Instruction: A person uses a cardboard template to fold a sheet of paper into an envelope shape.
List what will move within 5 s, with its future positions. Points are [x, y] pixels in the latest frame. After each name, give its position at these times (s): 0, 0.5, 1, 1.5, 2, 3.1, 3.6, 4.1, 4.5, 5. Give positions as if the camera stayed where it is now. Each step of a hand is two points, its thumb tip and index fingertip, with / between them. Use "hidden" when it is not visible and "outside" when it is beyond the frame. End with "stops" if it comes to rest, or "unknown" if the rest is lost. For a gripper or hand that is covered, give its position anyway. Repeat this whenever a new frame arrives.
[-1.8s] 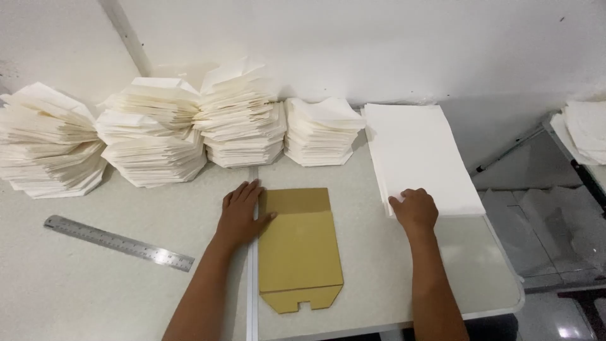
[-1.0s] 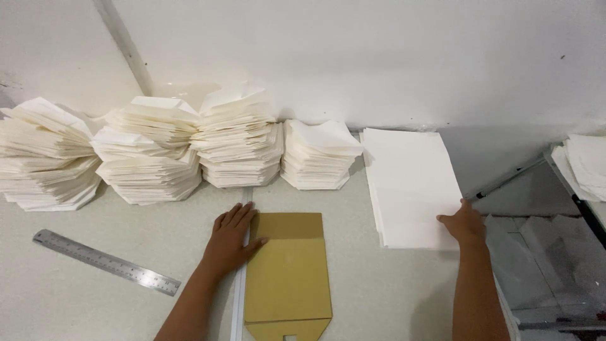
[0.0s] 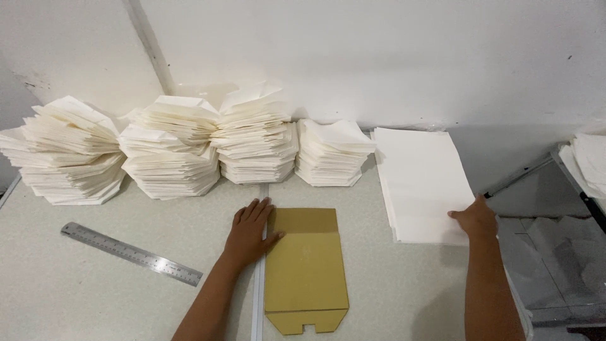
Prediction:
yellow-brown cardboard template: [305, 268] [305, 268] [305, 268] [305, 268] [305, 268] [305, 302] [367, 261] [380, 225] [324, 241] [319, 243]
white paper sheet: [425, 184] [428, 184] [421, 198] [251, 203] [238, 235] [262, 244] [270, 244] [295, 266] [299, 288] [310, 308]
left hand: [281, 232]/[273, 207] [282, 232]/[271, 204] [282, 232]/[271, 204] [254, 203]/[258, 195] [207, 209]/[213, 195] [287, 246]/[277, 213] [296, 250]/[282, 215] [318, 267]/[310, 232] [265, 233]/[264, 210] [276, 255]/[273, 231]
right hand: [451, 211]/[480, 197] [486, 223]/[495, 217] [427, 201]/[430, 198] [264, 276]/[259, 276] [304, 284]/[299, 287] [333, 293]/[363, 255] [388, 279]/[409, 251] [413, 255]/[437, 221] [352, 247]/[360, 226] [351, 246]/[356, 227]

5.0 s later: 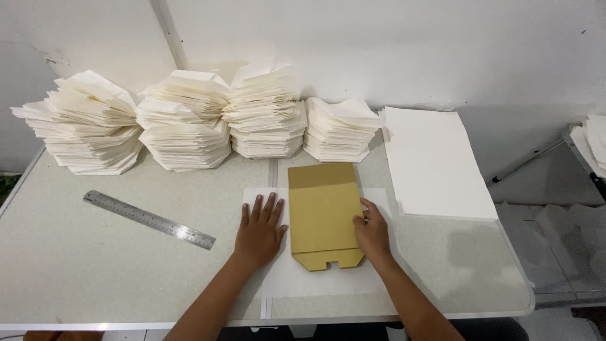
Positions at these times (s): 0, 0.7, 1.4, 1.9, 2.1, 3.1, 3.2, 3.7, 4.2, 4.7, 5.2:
yellow-brown cardboard template: [326, 215] [316, 213] [316, 210] [317, 210] [316, 209] [312, 208] [312, 209] [314, 208] [315, 210] [317, 213] [321, 217]
left hand: [284, 224]/[282, 203] [292, 255]/[281, 206] [289, 247]/[282, 205] stops
right hand: [357, 217]/[362, 200] [355, 242]/[351, 211] [356, 243]/[348, 213] [356, 242]/[348, 215] [355, 243]/[346, 215] [356, 242]/[345, 218] [356, 242]/[344, 219] [354, 243]/[342, 222] stops

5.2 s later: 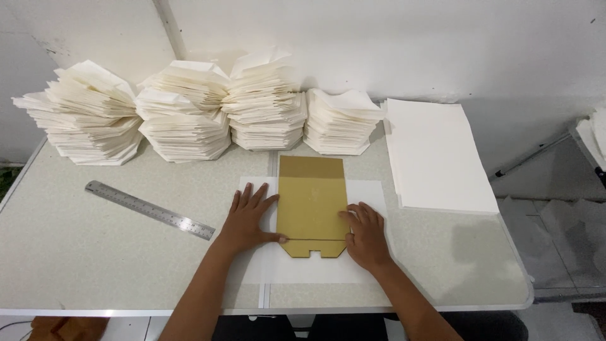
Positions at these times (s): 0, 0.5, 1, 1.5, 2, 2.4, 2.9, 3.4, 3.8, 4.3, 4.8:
yellow-brown cardboard template: [312, 206] [324, 199] stops
white paper sheet: [312, 266] [310, 265] [307, 263] [323, 263] [327, 262] [328, 262] [327, 261] [317, 248] stops
left hand: [287, 239]/[278, 197] [275, 202]/[256, 168] [262, 210]/[245, 191] [303, 218]/[312, 196] [315, 227]/[321, 206] [317, 228]/[323, 208] [315, 227]/[312, 198] [323, 223]/[296, 182] [324, 221]/[301, 183] [324, 219]/[305, 191] [315, 232]/[305, 204]
right hand: [355, 234]/[340, 215] [354, 233]/[340, 215] [354, 233]/[340, 216] [354, 232]/[340, 214] [353, 231]/[339, 214] [353, 230]/[339, 214] [354, 231]/[339, 214] [353, 232]/[339, 215] [356, 226]/[362, 199] [340, 220]/[332, 201] [320, 208]/[305, 191]

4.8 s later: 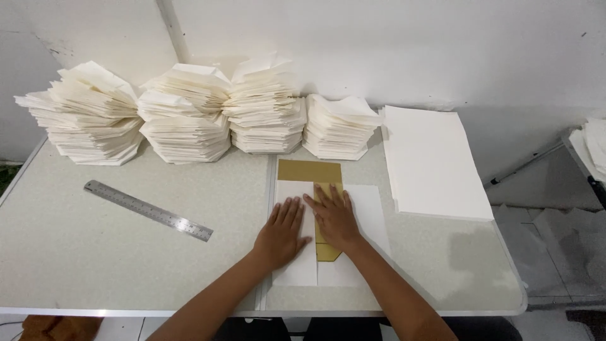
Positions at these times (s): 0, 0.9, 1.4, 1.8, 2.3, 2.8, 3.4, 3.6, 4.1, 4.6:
white paper sheet: [312, 251] [312, 251] [313, 245] [313, 244] [327, 262] [313, 235] stops
left hand: [313, 236]/[303, 209] [299, 237]/[309, 223] [306, 211]/[295, 192] [305, 210]/[295, 191] [305, 211]/[295, 190] [306, 210]/[296, 190] [303, 209]/[296, 190] [305, 208]/[295, 190] [316, 215]/[294, 190] [317, 218]/[294, 187]
right hand: [317, 213]/[303, 195] [318, 213]/[305, 195] [325, 208]/[355, 186] [345, 211]/[379, 189] [368, 191]/[374, 202] [313, 201]/[320, 208] [311, 210]/[311, 223] [310, 221]/[312, 235] [324, 223]/[322, 237] [341, 266]/[347, 285]

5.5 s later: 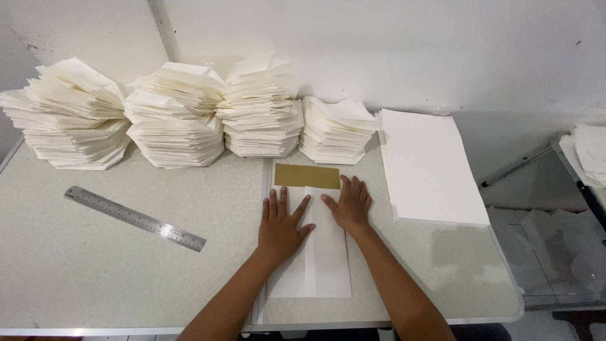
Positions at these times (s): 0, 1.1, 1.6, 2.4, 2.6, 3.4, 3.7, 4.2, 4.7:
yellow-brown cardboard template: [307, 176] [307, 176] [307, 176] [307, 176] [307, 176] [321, 210] [322, 209] [309, 215] [313, 201]
white paper sheet: [311, 242] [309, 242] [309, 241] [310, 247] [310, 248] [307, 247] [307, 247] [312, 279] [311, 280]
left hand: [315, 223]/[305, 195] [310, 221]/[303, 198] [293, 205]/[289, 183] [290, 202]/[288, 183] [291, 207]/[289, 186] [293, 211]/[289, 188] [291, 206]/[285, 186] [265, 187]/[270, 174] [258, 188]/[267, 177]
right hand: [324, 193]/[342, 177] [306, 212]/[309, 190] [299, 213]/[315, 182] [337, 244]/[341, 216] [333, 253]/[350, 211] [333, 254]/[344, 214] [339, 245]/[334, 224] [350, 206]/[345, 200] [350, 173]/[358, 162]

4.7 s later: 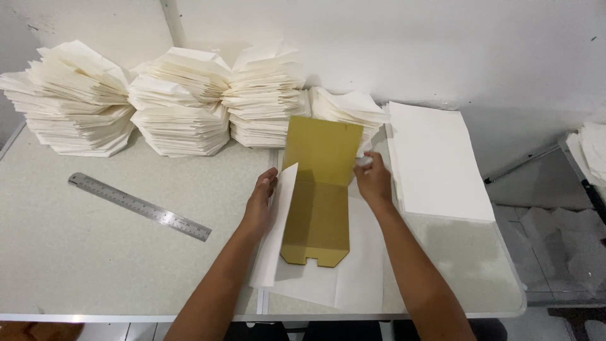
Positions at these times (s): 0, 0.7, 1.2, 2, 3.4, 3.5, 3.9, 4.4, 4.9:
white paper sheet: [317, 273] [304, 250] [305, 248] [308, 249] [307, 248] [307, 248] [307, 248] [309, 249] [308, 256]
left hand: [265, 180]/[274, 169] [285, 197]/[287, 176] [292, 207]/[296, 185] [299, 209]/[296, 184] [296, 207]/[294, 182] [296, 207]/[293, 181] [296, 208]/[294, 183] [305, 207]/[296, 181] [322, 209]/[312, 183]
right hand: [357, 167]/[366, 156] [344, 241]/[346, 221] [325, 256]/[328, 239] [315, 272]/[320, 260] [342, 268]/[331, 245] [341, 268]/[330, 247] [340, 268]/[328, 252] stops

